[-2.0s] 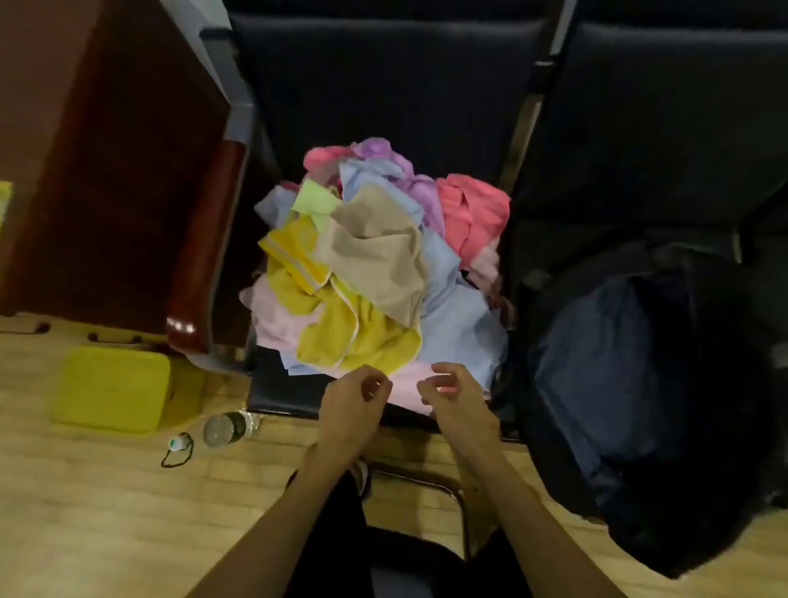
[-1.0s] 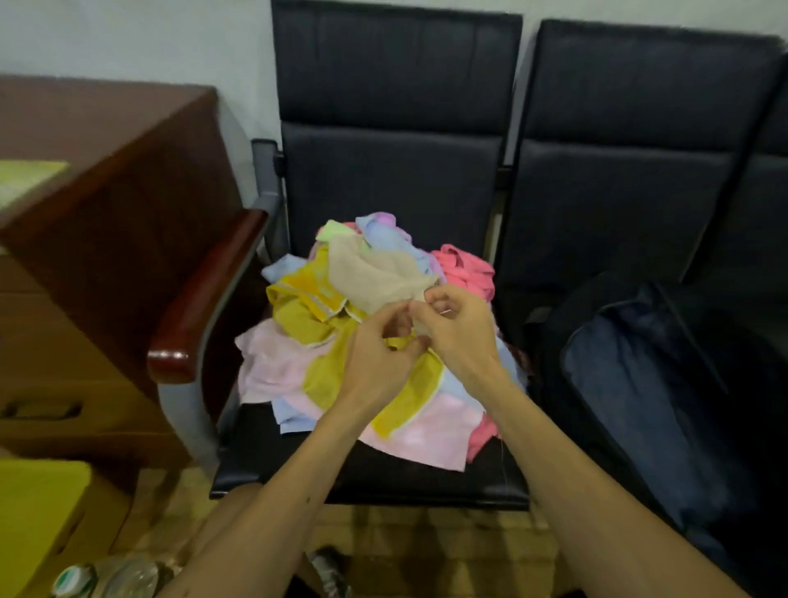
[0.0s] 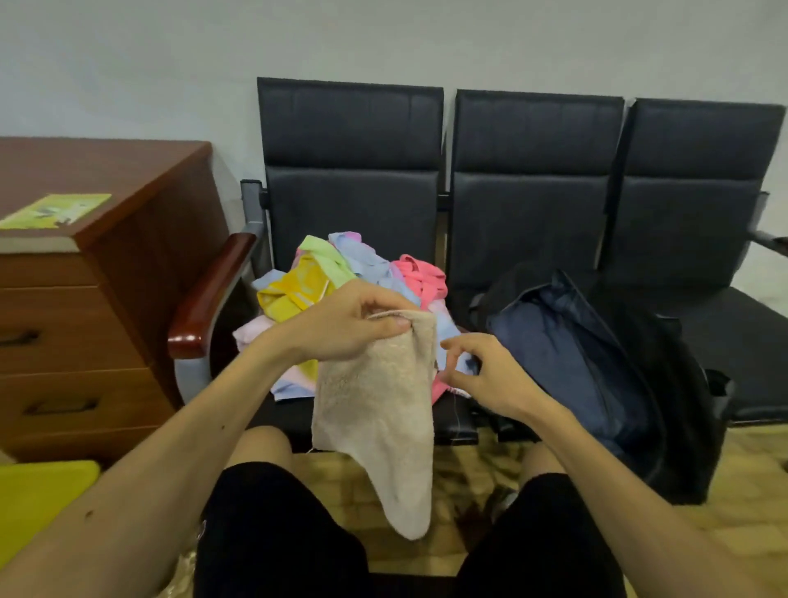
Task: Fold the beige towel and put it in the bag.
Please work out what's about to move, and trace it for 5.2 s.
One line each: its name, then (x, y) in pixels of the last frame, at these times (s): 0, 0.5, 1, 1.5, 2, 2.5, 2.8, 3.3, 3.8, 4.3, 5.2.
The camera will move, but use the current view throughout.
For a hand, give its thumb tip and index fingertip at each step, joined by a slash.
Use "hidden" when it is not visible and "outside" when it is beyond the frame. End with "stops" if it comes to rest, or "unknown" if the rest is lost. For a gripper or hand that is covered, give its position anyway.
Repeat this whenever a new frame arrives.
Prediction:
beige towel: (382, 413) (395, 416) (388, 402) (397, 378) (417, 389) (436, 400) (430, 396) (425, 386) (387, 398) (421, 395) (437, 355)
left hand: (407, 319)/(430, 315) (388, 368)/(401, 358) (337, 355)/(340, 370) (388, 334)/(387, 352) (432, 360)/(439, 351) (442, 369)/(451, 364) (430, 364)/(437, 365) (402, 349)/(411, 352) (376, 344)/(385, 349) (408, 355)/(420, 360) (410, 380)/(416, 368)
right hand: (437, 375)/(446, 373) (430, 396)/(441, 402) (447, 384)/(463, 412) (422, 338)/(431, 370) (438, 358)/(429, 366) (469, 374)/(461, 375) (455, 389)/(447, 379) (462, 357)/(451, 356) (408, 415)/(398, 410) (440, 363)/(426, 358) (460, 380)/(448, 367)

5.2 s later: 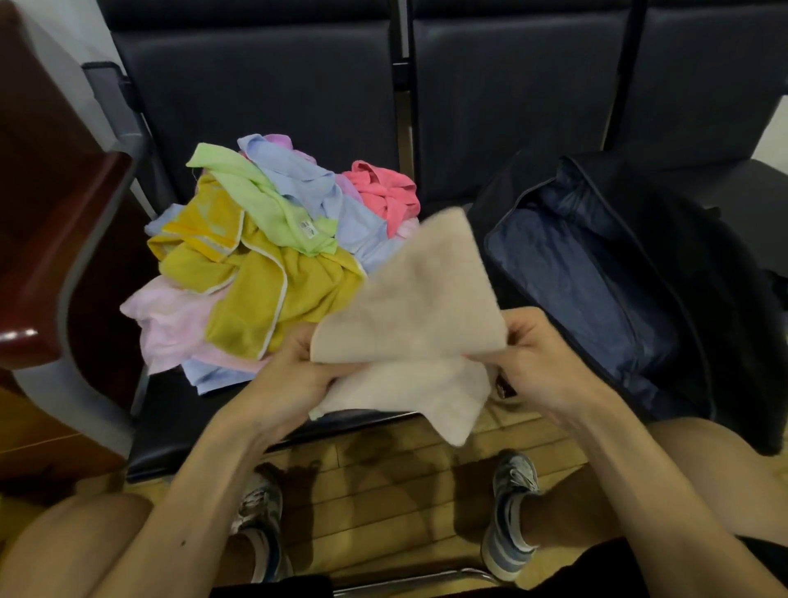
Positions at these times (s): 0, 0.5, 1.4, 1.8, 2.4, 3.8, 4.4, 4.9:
beige towel: (419, 327) (405, 392) (402, 379) (412, 377) (443, 373) (422, 384) (495, 317) (552, 260)
left hand: (380, 367)/(386, 347) (364, 363)/(371, 372) (320, 311)/(355, 291) (397, 358)/(401, 337) (422, 380)/(415, 342) (363, 317)/(374, 311) (487, 311)/(478, 296) (564, 262)/(558, 240)
right hand: (458, 351)/(438, 335) (454, 345)/(434, 309) (425, 369)/(416, 340) (441, 361)/(448, 328) (492, 368)/(478, 337) (456, 418)/(450, 385) (511, 333)/(522, 319) (559, 270)/(575, 257)

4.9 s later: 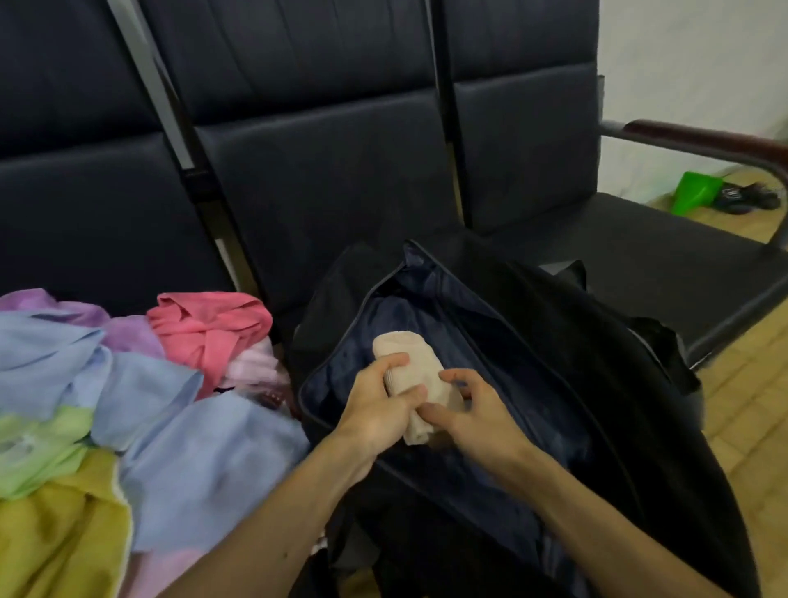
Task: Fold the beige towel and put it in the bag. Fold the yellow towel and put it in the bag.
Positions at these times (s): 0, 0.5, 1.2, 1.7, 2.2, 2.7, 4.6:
beige towel: (414, 376) (382, 321) (384, 318) (371, 346) stops
yellow towel: (59, 533) (59, 533) (59, 533) (59, 533) (59, 533) (57, 504) (222, 581)
left hand: (422, 384)/(411, 352) (381, 338)/(375, 308) (379, 342)/(392, 322) (79, 543)/(77, 536) outside outside outside
right hand: (415, 403)/(434, 373) (378, 343)/(395, 321) (401, 339)/(402, 321) (159, 534)/(157, 548) outside outside outside

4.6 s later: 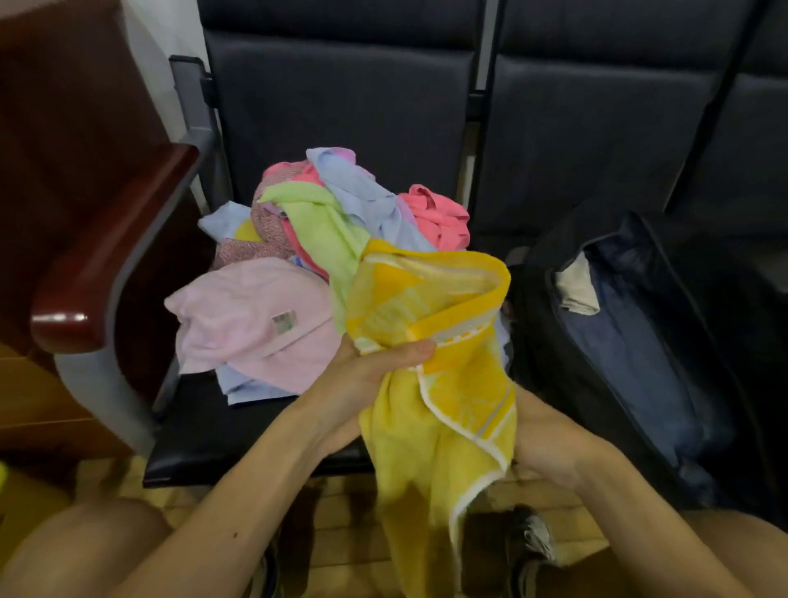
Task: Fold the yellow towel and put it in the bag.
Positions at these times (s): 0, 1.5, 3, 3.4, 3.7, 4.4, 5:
yellow towel: (428, 388) (491, 413) (437, 456) (426, 462) (431, 456) (448, 406) (428, 419)
left hand: (434, 349)/(434, 314) (392, 372)/(399, 368) (460, 367)/(461, 372) (462, 380)/(451, 367) (462, 401)/(464, 396) (390, 327)/(389, 331) (403, 319)/(410, 325)
right hand: (450, 416)/(433, 394) (650, 319)/(614, 327) (462, 380)/(466, 390) (472, 417)/(444, 382) (470, 395)/(474, 358) (532, 362)/(508, 336) (490, 472)/(461, 416)

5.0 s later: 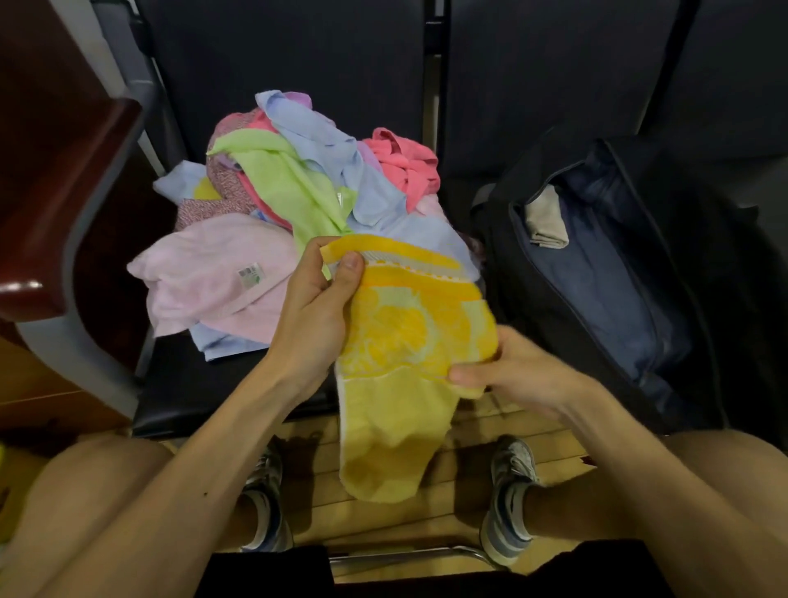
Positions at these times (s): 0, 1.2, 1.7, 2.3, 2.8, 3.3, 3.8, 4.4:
yellow towel: (404, 358) (477, 369) (429, 458) (446, 396) (416, 388) (417, 369) (418, 384) (420, 380)
left hand: (355, 248)/(362, 255) (441, 366)/(468, 373) (436, 414)/(445, 392) (384, 322)/(413, 333) (374, 315)/(340, 256) (381, 354)/(370, 282) (356, 312)/(348, 270) (358, 312)/(357, 299)
right hand: (446, 382)/(424, 342) (546, 264)/(512, 267) (450, 425)/(444, 442) (529, 336)/(460, 339) (515, 312)/(494, 307) (485, 324)/(493, 293) (485, 325)/(489, 279) (488, 327)/(496, 320)

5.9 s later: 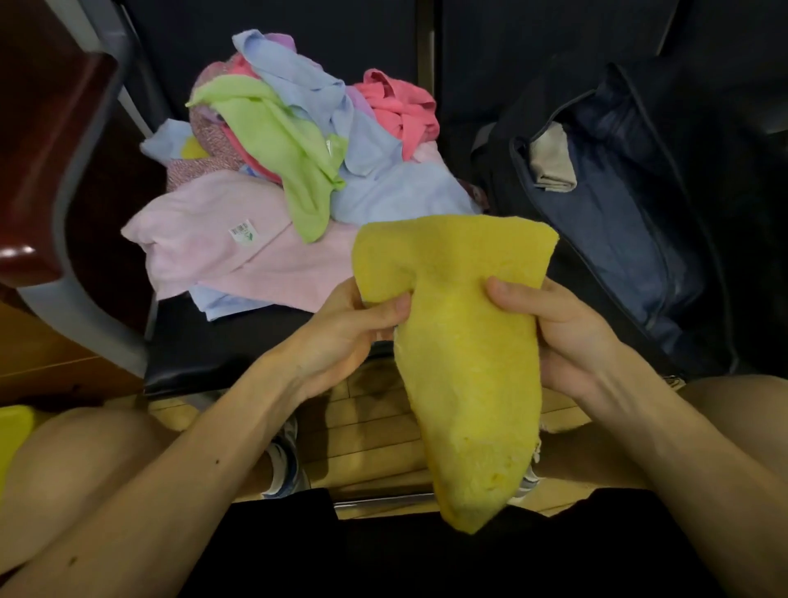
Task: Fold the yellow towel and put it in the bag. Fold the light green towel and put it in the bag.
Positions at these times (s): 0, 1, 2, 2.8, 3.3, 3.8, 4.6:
yellow towel: (465, 345) (405, 310) (452, 298) (394, 284) (535, 289) (637, 193) (602, 212)
left hand: (422, 303)/(431, 289) (373, 284)/(352, 224) (398, 259)/(388, 234) (324, 238)/(358, 238) (509, 286)/(477, 250) (600, 202)/(590, 135) (551, 201)/(561, 192)
right hand: (508, 305)/(450, 270) (443, 320)/(449, 249) (511, 266)/(496, 258) (447, 283)/(427, 257) (598, 233)/(574, 245) (651, 183)/(714, 137) (618, 229)/(631, 201)

